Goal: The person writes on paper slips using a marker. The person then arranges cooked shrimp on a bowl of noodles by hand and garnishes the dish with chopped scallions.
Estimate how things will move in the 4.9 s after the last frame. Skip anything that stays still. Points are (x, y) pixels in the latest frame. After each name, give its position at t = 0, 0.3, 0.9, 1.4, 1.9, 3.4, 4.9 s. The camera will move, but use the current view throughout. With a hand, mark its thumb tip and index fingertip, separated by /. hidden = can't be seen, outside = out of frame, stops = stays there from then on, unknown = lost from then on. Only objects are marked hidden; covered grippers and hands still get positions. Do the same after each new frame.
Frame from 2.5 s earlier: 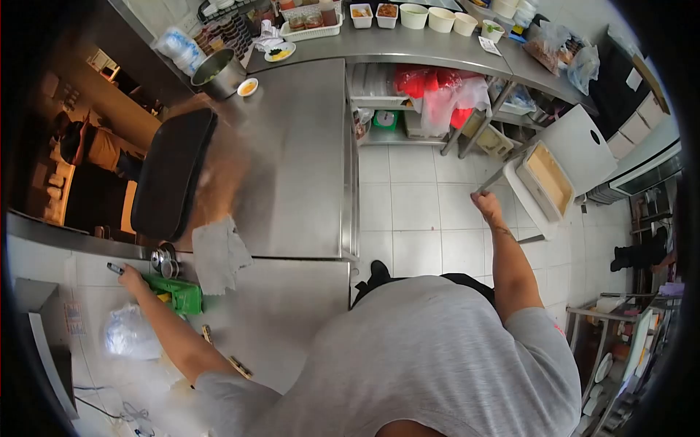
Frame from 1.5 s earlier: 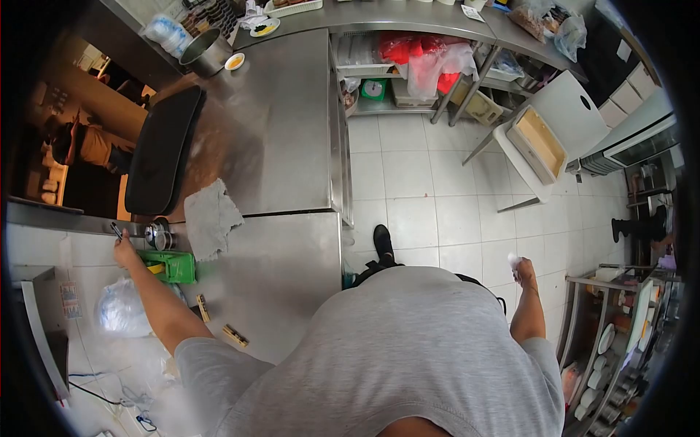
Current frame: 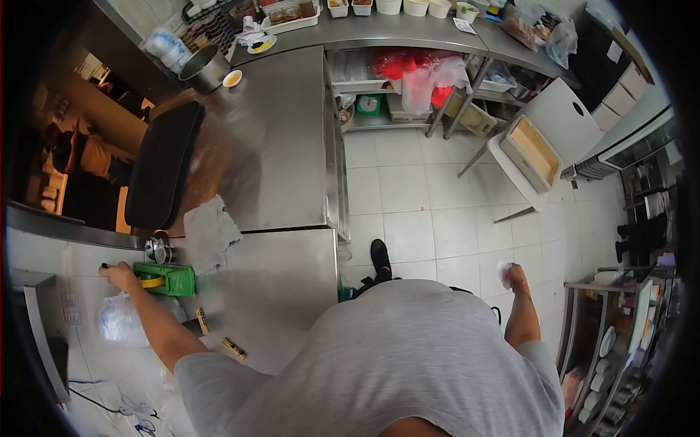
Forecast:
black marker: (106, 265) (115, 271) (119, 268) hidden hidden (127, 280) (127, 280)
white paper slip: (504, 273) (499, 274) (497, 273) (497, 272) (496, 270) (503, 254) (509, 267)
left hand: (118, 263)/(104, 267) (125, 266)/(112, 272) (126, 261)/(129, 268) (124, 268)/(118, 277) (125, 269)/(127, 274) (233, 207)/(227, 211) (233, 207)/(226, 207)
right hand: (508, 269)/(501, 267) (504, 270)/(497, 269) (501, 269)/(495, 266) (501, 267)/(495, 265) (496, 268)/(494, 274) (507, 245)/(504, 249) (516, 258)/(519, 250)

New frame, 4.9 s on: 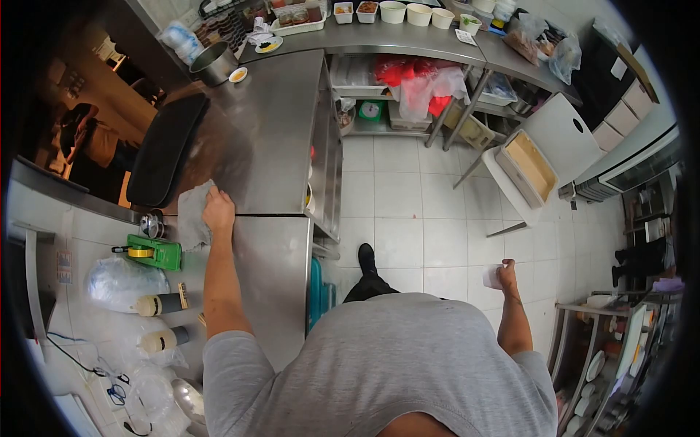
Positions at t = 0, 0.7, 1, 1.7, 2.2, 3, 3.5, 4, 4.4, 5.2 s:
black marker: (120, 249) (120, 249) (120, 249) (109, 248) (170, 166) (319, 143) (333, 137) (335, 113) (338, 110) (337, 72)
white paper slip: (492, 277) (442, 164) (415, 149) (427, 147) (367, 141) (331, 132) (349, 140) (368, 140) (374, 137) (403, 134)
left hand: (222, 191)/(217, 190) (221, 193)/(216, 195) (155, 213)/(154, 216) (121, 238)/(113, 241) (178, 170)/(182, 166) (329, 148)/(330, 148) (345, 142)/(341, 147) (344, 112)/(342, 116) (348, 110)/(346, 116) (349, 69)/(346, 83)
right hand: (500, 270)/(504, 261) (448, 160)/(447, 148) (425, 143)/(421, 131) (438, 152)/(431, 130) (380, 133)/(379, 121) (327, 139)/(330, 133) (360, 123)/(363, 111) (376, 127)/(370, 119) (360, 131)/(356, 133) (390, 100)/(393, 108)

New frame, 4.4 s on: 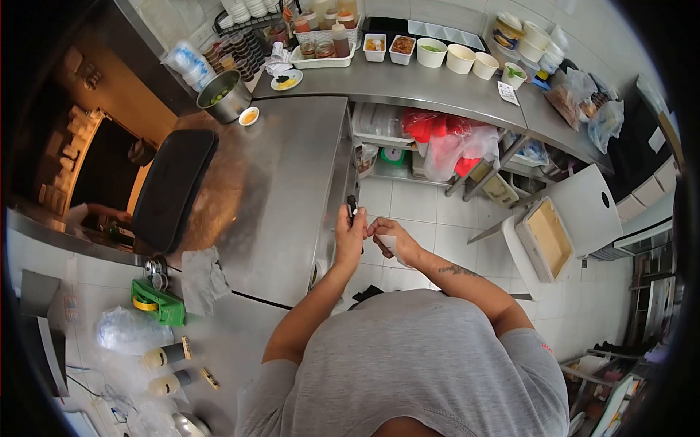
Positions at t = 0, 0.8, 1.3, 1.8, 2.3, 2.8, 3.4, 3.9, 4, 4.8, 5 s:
black marker: (352, 210) (358, 165) (424, 135) (423, 72) (382, 53) (364, 34) (369, 49) (385, 53) (388, 58) stops
white paper slip: (388, 245) (421, 238) (441, 154) (431, 90) (400, 73) (398, 63) (395, 66) (396, 77) (406, 78) (413, 77) (426, 82)
left hand: (364, 209)/(360, 215) (371, 160)/(366, 175) (428, 149)/(424, 141) (426, 83)/(422, 79) (390, 61)/(382, 59) (375, 35)/(378, 43) (371, 43)/(377, 58) (397, 61)/(391, 66) (398, 71)/(393, 71) (403, 77)/(399, 80) (400, 62)/(397, 74)
right hand: (375, 235)/(369, 236) (415, 196)/(416, 202) (469, 146)/(468, 144) (430, 93)/(440, 79) (412, 80)/(415, 65) (384, 77)/(386, 56) (397, 79)/(396, 72) (410, 72)/(407, 70) (412, 71)/(407, 69) (421, 72)/(421, 68) (435, 81)/(431, 77)

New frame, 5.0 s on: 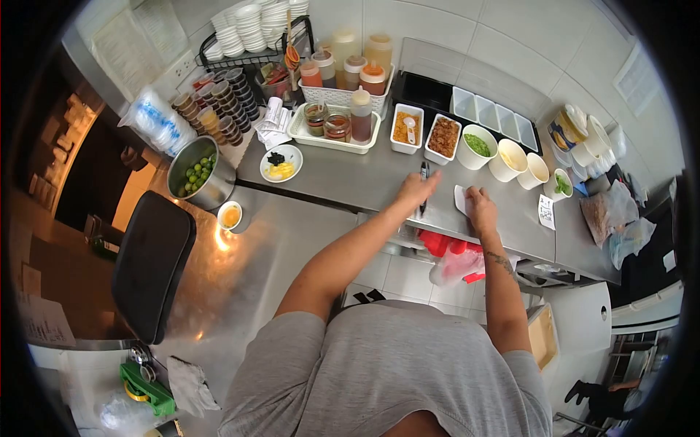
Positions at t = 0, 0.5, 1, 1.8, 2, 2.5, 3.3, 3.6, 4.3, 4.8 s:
black marker: (423, 181) (464, 175) (477, 173) (494, 177) (505, 178) (506, 180) (508, 185) (515, 185) stops
white paper slip: (463, 200) (472, 201) (502, 209) (516, 201) (516, 203) (517, 206) stops
left hand: (438, 176)/(429, 189) (479, 183)/(474, 178) (490, 184)/(487, 178) (508, 188)/(504, 182) (516, 191)/(513, 185) (514, 191)/(511, 189) (514, 194)/(511, 191) (520, 195)/(515, 190) stops
right hand: (473, 200)/(470, 195) (472, 211)/(481, 199) (519, 221)/(514, 206) (517, 214)/(514, 208) (517, 213)/(515, 208) (515, 222)/(516, 209) stops

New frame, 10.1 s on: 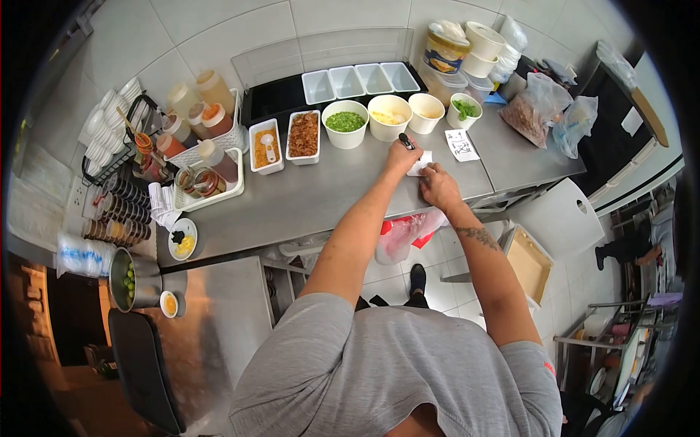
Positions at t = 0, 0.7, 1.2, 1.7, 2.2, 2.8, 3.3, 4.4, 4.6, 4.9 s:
black marker: (406, 142) (410, 146) (409, 148) (398, 145) (394, 149) (398, 151) (398, 154) (405, 147) stops

